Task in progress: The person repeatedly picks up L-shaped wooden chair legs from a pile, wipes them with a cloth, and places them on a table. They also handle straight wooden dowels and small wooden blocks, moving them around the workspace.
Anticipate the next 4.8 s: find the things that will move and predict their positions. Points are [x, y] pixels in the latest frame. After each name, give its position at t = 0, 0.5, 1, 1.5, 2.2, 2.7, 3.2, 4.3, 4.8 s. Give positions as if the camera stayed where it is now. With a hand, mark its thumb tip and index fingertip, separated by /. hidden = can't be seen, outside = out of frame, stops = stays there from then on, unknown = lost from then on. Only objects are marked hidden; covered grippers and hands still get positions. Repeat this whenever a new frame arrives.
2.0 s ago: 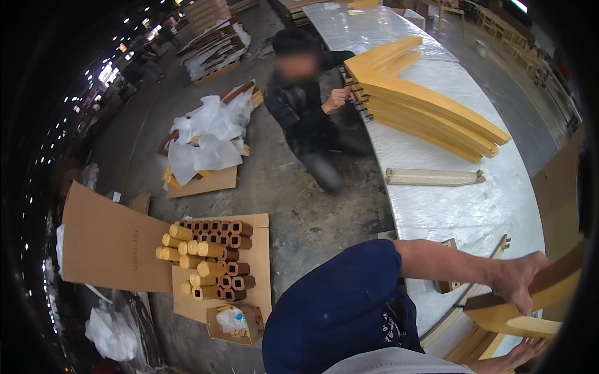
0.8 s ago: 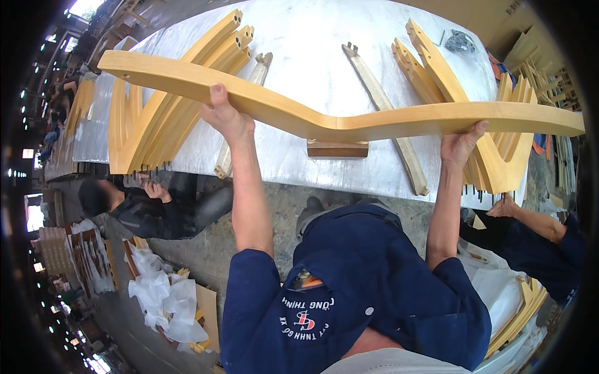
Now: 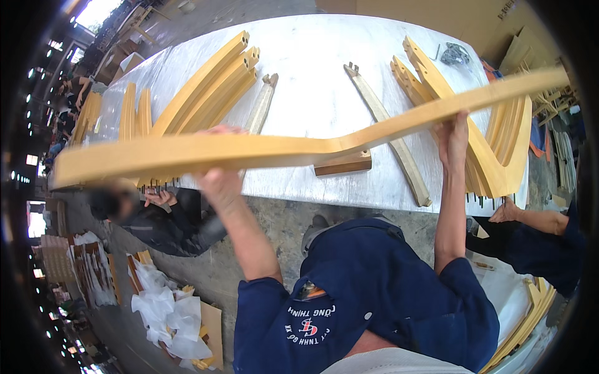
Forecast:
L-shaped yellow wooden chair leg: [323, 149] [238, 179] [267, 138] [282, 169] [310, 181] [301, 187] [301, 178] [286, 178] [315, 182]
long grey wooden jig with end brackets: [259, 114] [259, 114] [259, 114] [256, 130] [282, 191] [243, 164] [294, 113] [289, 111] [277, 145]
dark brown wooden block: [343, 163] [343, 163] [363, 154] stops
left hand: [214, 166]/[210, 133] [214, 158]/[189, 116] [287, 139]/[277, 123] [262, 153]/[243, 141] [288, 210]/[282, 201] [264, 200]/[255, 180] [301, 179]/[281, 148] [282, 173]/[267, 141] [280, 140]/[277, 139]
right hand: [461, 109]/[446, 98] [328, 141]/[342, 111] [377, 142]/[387, 127] [292, 100]/[311, 53] [363, 85]/[363, 56] [341, 94]/[341, 60] [328, 97]/[324, 74] [290, 99]/[300, 76] [326, 179]/[338, 133]

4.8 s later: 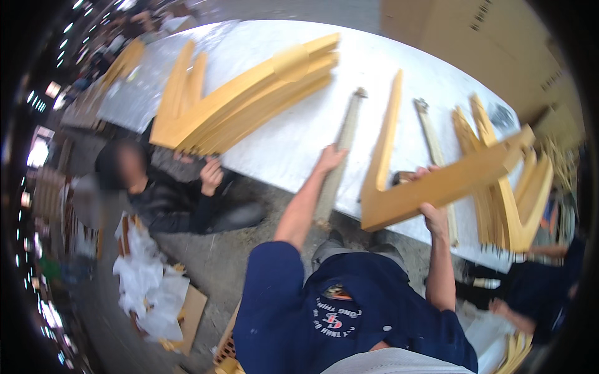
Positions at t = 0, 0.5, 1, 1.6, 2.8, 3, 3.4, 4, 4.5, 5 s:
L-shaped yellow wooden chair leg: [402, 203] [409, 187] [413, 173] [430, 172] [402, 193] [396, 191] [395, 187] [387, 183] [383, 189] [420, 198]
left hand: [347, 151]/[340, 148] [385, 217]/[381, 181] [399, 199]/[386, 174] [421, 191]/[410, 162] [371, 219]/[365, 205] [365, 226]/[362, 222] [356, 225]/[359, 225] [350, 220]/[355, 223] [351, 224]/[359, 231] [347, 239]/[350, 240]
right hand: [420, 204]/[429, 167] [416, 207]/[411, 162] [485, 98]/[453, 80] [489, 125]/[462, 99] [496, 142]/[471, 109] [488, 132]/[463, 102] [478, 119]/[449, 93] [462, 96]/[432, 78] [451, 80]/[420, 66] [485, 168]/[473, 128]

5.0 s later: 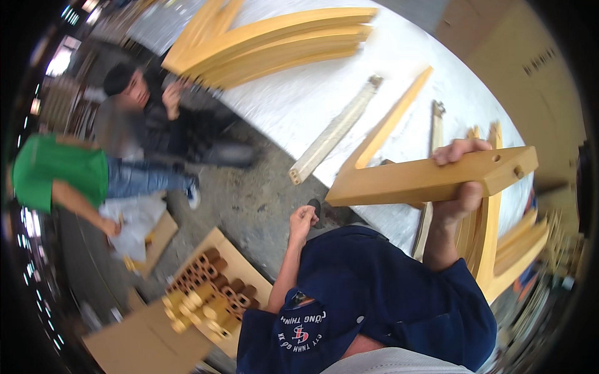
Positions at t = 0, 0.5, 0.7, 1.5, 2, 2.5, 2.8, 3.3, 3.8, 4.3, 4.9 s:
L-shaped yellow wooden chair leg: [379, 184] [385, 192] [372, 190] [317, 169] [341, 158] [347, 161] [348, 187] [353, 181] [368, 168] [402, 181] [400, 131]
left hand: [313, 207]/[316, 209] [355, 183]/[358, 177] [348, 185]/[353, 179] [314, 199]/[317, 176] [355, 185]/[353, 145] [354, 181]/[354, 146] [357, 186]/[357, 150] [350, 191]/[348, 162] [345, 192]/[342, 168] [358, 205]/[357, 172] [373, 187]/[390, 139]
right hand: [468, 182]/[471, 134] [432, 205]/[450, 170] [432, 201]/[447, 163] [376, 133]/[392, 103] [359, 148]/[377, 120] [361, 160]/[375, 118] [451, 103]/[451, 57] [465, 111]/[452, 70] [414, 134]/[420, 92] [411, 194]/[428, 142] [372, 174]/[379, 119]

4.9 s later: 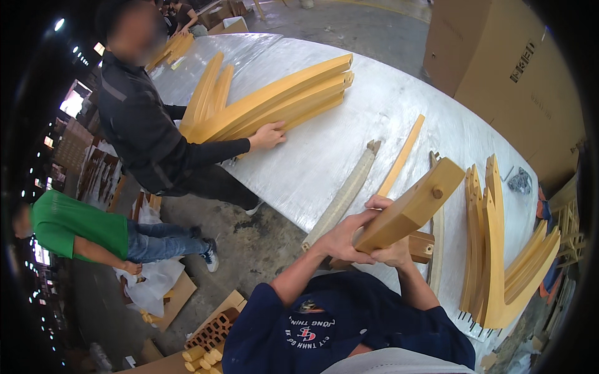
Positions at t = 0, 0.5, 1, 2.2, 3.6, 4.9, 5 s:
L-shaped yellow wooden chair leg: [386, 227] [283, 164] [238, 162] [261, 174] stops
L-shaped yellow wooden chair leg: [496, 307] [496, 307] [496, 307] [496, 307] [496, 307] [505, 299] [524, 290]
long grey wooden jig with end brackets: [346, 194] [346, 194] [346, 198] [362, 202] [359, 191] [376, 210] [376, 210]
left hand: [372, 263]/[385, 218] [298, 196]/[320, 165] [197, 167]/[217, 122] [287, 153]/[277, 137] [344, 218]/[341, 203] [467, 228]/[464, 215] [435, 221]/[433, 195]
right hand: [367, 259]/[373, 204] [376, 210]/[376, 203] [329, 209]/[338, 196] [357, 203]/[363, 193] [472, 251]/[483, 249] [545, 285]/[556, 301] [548, 281]/[561, 291]

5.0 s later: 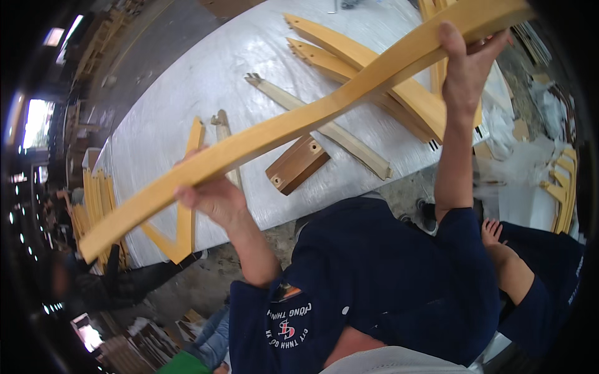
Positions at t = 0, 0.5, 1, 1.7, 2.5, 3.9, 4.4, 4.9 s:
L-shaped yellow wooden chair leg: [332, 106] [244, 203] [260, 189] [210, 252] [161, 252] [189, 265] [162, 274] [156, 282]
long grey wooden jig with end brackets: [230, 164] [230, 164] [230, 164] [230, 164] [230, 164] [198, 166] [205, 150] [198, 175]
left hand: [186, 187]/[182, 162] [173, 218]/[168, 207] [182, 210]/[177, 202] [184, 306]/[145, 279] [225, 206]/[194, 183] [223, 211]/[205, 202] [227, 222]/[208, 202] [235, 219]/[206, 198]
right hand: [445, 19]/[490, 10] [339, 61]/[378, 45] [346, 66]/[379, 52] [323, 41]/[341, 26] [175, 222]/[150, 165] [156, 182]/[144, 147] [160, 200]/[151, 149] [153, 203]/[142, 166]

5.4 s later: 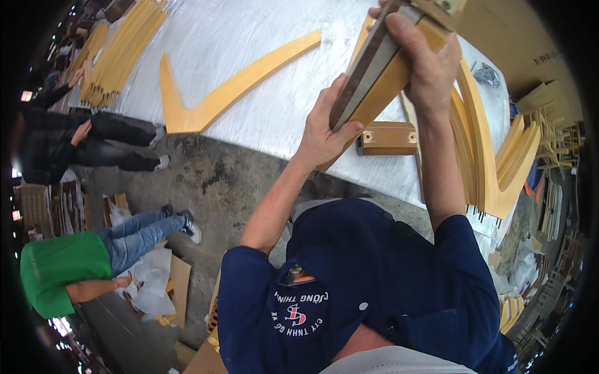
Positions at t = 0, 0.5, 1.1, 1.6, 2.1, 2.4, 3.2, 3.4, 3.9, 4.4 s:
L-shaped yellow wooden chair leg: [374, 103] [323, 96] [369, 123] [392, 126] [283, 152] [200, 141] [190, 117] [183, 122] [188, 119] [188, 119]
long grey wooden jig with end brackets: [367, 70] [348, 61] [298, 101] [300, 113] stops
left hand: [364, 124]/[343, 76] [342, 113]/[327, 71] [302, 98]/[295, 96] [354, 133]/[348, 94] [260, 125]/[258, 95] [139, 99]/[139, 101] [165, 99]/[156, 97] [180, 141]/[179, 143] [205, 149]/[197, 145] [403, 120]/[403, 107]
right hand: [395, 19]/[394, 3] [375, 6]/outside [399, 127]/[408, 92] [403, 136]/[391, 88] [378, 61]/[362, 64] [300, 51]/[292, 55] [264, 77]/[276, 79] [248, 100]/[243, 77] [287, 91]/[293, 71] [468, 140]/[484, 134]

